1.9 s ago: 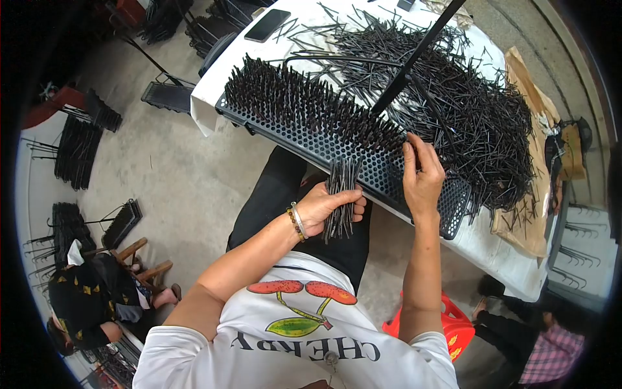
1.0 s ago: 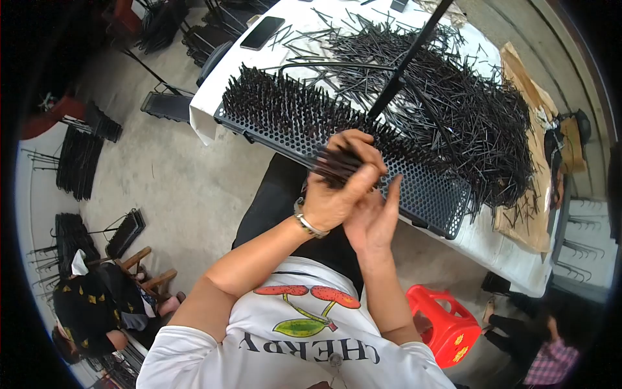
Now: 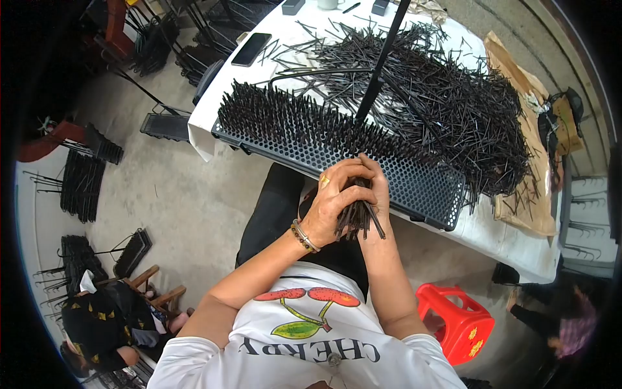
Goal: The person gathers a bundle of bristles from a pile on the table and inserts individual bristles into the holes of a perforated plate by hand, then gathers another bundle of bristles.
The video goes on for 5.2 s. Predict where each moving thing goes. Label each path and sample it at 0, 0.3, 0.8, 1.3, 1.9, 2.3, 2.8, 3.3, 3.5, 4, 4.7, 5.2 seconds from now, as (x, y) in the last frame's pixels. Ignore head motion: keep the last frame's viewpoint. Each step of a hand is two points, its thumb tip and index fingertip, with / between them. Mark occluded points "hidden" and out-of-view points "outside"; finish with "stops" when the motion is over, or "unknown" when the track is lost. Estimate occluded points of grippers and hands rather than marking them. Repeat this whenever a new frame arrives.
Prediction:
bundle of black bristles: (356, 206) (359, 206) (357, 205) (348, 206) (318, 220) (340, 193) (335, 188) (338, 191) (345, 194) stops
single black bristle: hidden hidden hidden hidden hidden hidden (363, 191) (362, 191) (366, 189) (423, 148) (394, 146) hidden
left hand: (364, 213)/(373, 199) (365, 205)/(374, 198) (364, 211)/(376, 194) (311, 193)/(328, 174) (335, 227)/(336, 225) (355, 205)/(350, 188) (353, 200)/(357, 200) (352, 201)/(353, 204) (356, 209)/(358, 209) (354, 200)/(357, 202) (359, 203)/(360, 203) (360, 205)/(363, 203)
right hand: (365, 156)/(359, 165) (359, 155)/(350, 157) (358, 164)/(357, 165) (343, 165)/(353, 164) (328, 180)/(316, 182) (368, 188)/(342, 183) (391, 198)/(370, 188) (376, 198)/(367, 195) (372, 192)/(366, 195) (424, 155)/(427, 146) (399, 151)/(400, 142) (375, 181)/(376, 181)

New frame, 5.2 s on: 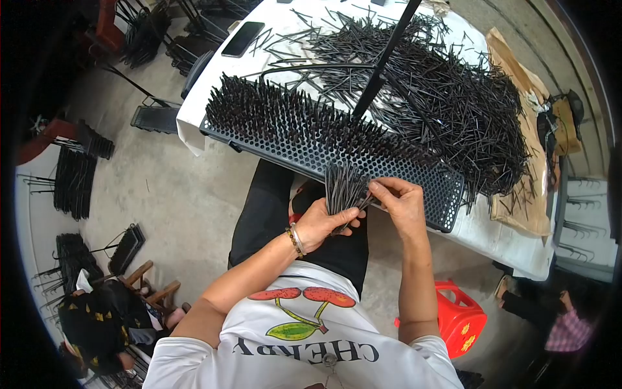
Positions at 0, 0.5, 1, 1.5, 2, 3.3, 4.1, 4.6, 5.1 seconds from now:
single black bristle: (366, 197) (376, 194) (415, 156) (409, 154) (399, 158) hidden hidden hidden hidden
single black bristle: hidden hidden hidden hidden hidden hidden (371, 202) (424, 174) (433, 161)
right hand: (373, 184)/(373, 184) (389, 174)/(387, 176) (431, 150)/(430, 149) (417, 154)/(420, 151) (404, 160)/(408, 154) (432, 159)/(434, 155) (379, 195)/(379, 195) (442, 168)/(444, 164) (448, 158)/(449, 153)

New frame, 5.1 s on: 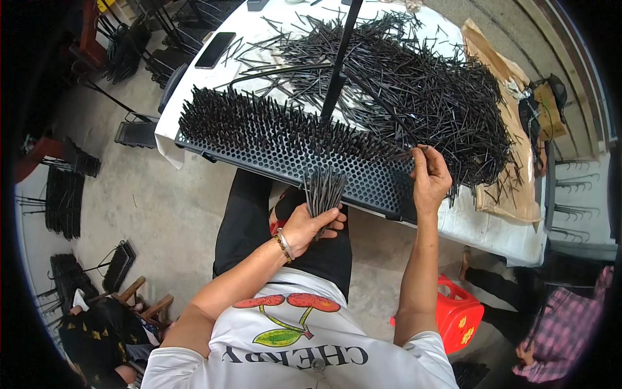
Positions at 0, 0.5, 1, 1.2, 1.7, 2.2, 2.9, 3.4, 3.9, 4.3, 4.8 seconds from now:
bundle of black bristles: (323, 199) (326, 203) (327, 202) (327, 201) (327, 201) (326, 202) (334, 203) stops
single black bristle: hidden (353, 205) (402, 146) (385, 154) hidden hidden hidden hidden hidden hidden hidden
single black bristle: hidden hidden hidden hidden (337, 228) (349, 209) (410, 157) (409, 156) (404, 157) (403, 157) (399, 161)
right hand: (419, 151)/(420, 146) (362, 193)/(364, 186) (403, 151)/(411, 140) (391, 156)/(395, 149) (341, 246)/(339, 228) (362, 222)/(359, 217) (427, 154)/(424, 147) (423, 154)/(421, 149) (410, 160)/(411, 155) (409, 161)/(412, 157) (405, 163)/(408, 156)

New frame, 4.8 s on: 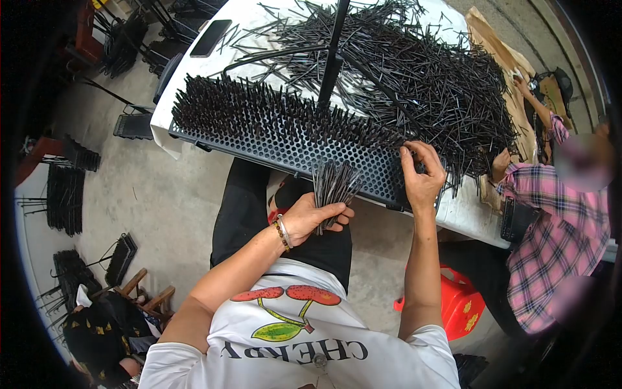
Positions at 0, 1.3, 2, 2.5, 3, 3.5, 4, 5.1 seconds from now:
single black bristle: hidden hidden hidden hidden hidden (352, 200) (408, 161) (385, 143)
right hand: (406, 150)/(410, 143) (405, 141)/(408, 134) (399, 143)/(401, 135) (401, 138)/(401, 132) (399, 142)/(400, 134) (356, 226)/(349, 214) (426, 158)/(428, 151) (391, 144)/(397, 135)

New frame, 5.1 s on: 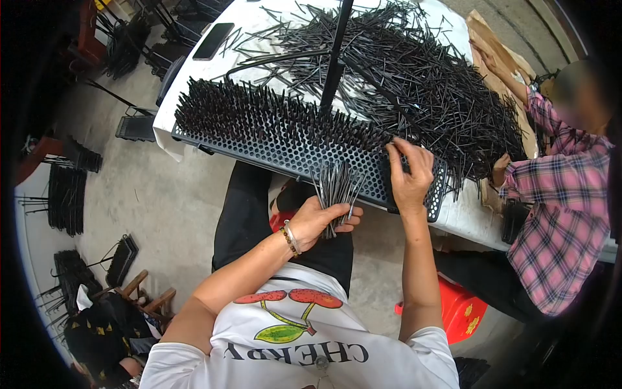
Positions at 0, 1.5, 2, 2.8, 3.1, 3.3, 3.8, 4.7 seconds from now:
single black bristle: hidden (362, 204) (416, 158) (407, 148) (406, 149) (402, 151) (394, 152) hidden
right hand: (392, 148)/(398, 140) (373, 190)/(371, 184) (431, 154)/(434, 151) (420, 150)/(424, 145) (417, 151)/(420, 146) (409, 153)/(414, 148) (400, 156)/(403, 148) (442, 153)/(440, 144)

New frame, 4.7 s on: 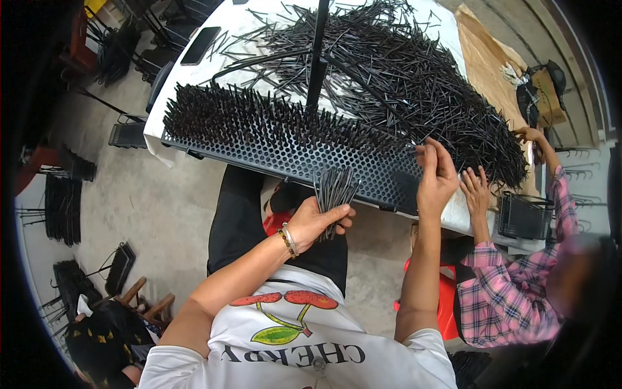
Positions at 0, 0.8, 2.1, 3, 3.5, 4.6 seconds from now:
bundle of black bristles: (334, 199) (335, 197) (340, 195) (352, 209) (345, 202) (356, 203)
single black bristle: hidden hidden hidden (373, 207) (416, 142) (403, 145)
left hand: (346, 207)/(350, 208) (350, 209)/(350, 208) (351, 207)/(355, 207) (361, 219)/(367, 218) (358, 208)/(362, 210) (367, 209)/(369, 212)
right hand: (431, 148)/(428, 139) (387, 174)/(388, 166) (411, 143)/(413, 136) (383, 192)/(383, 193) (426, 141)/(427, 136) (409, 148)/(412, 142)

